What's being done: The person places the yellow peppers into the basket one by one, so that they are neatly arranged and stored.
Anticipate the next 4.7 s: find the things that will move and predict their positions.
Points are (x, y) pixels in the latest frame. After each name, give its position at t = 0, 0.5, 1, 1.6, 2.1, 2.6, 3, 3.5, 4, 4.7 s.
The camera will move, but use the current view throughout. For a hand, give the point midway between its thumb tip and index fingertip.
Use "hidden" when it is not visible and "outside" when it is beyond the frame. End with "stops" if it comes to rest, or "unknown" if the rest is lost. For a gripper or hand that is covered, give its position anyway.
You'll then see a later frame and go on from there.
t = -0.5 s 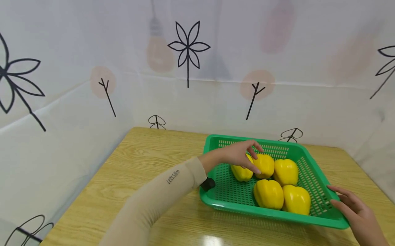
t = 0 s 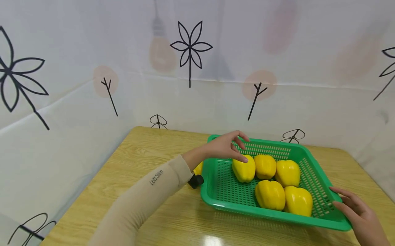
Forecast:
yellow bell pepper: (197, 169) (197, 169) (197, 169) (197, 169) (197, 169) (194, 170) (194, 170) (189, 160) (187, 147) (202, 140)
left hand: (255, 152) (235, 144) (212, 143) (200, 152) (201, 167) (203, 170) (201, 169) (196, 158) (194, 146) (208, 138)

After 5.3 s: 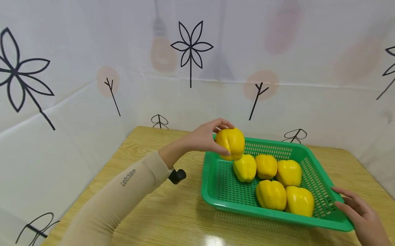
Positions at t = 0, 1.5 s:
yellow bell pepper: (230, 143) (257, 175)
left hand: (237, 141) (268, 174)

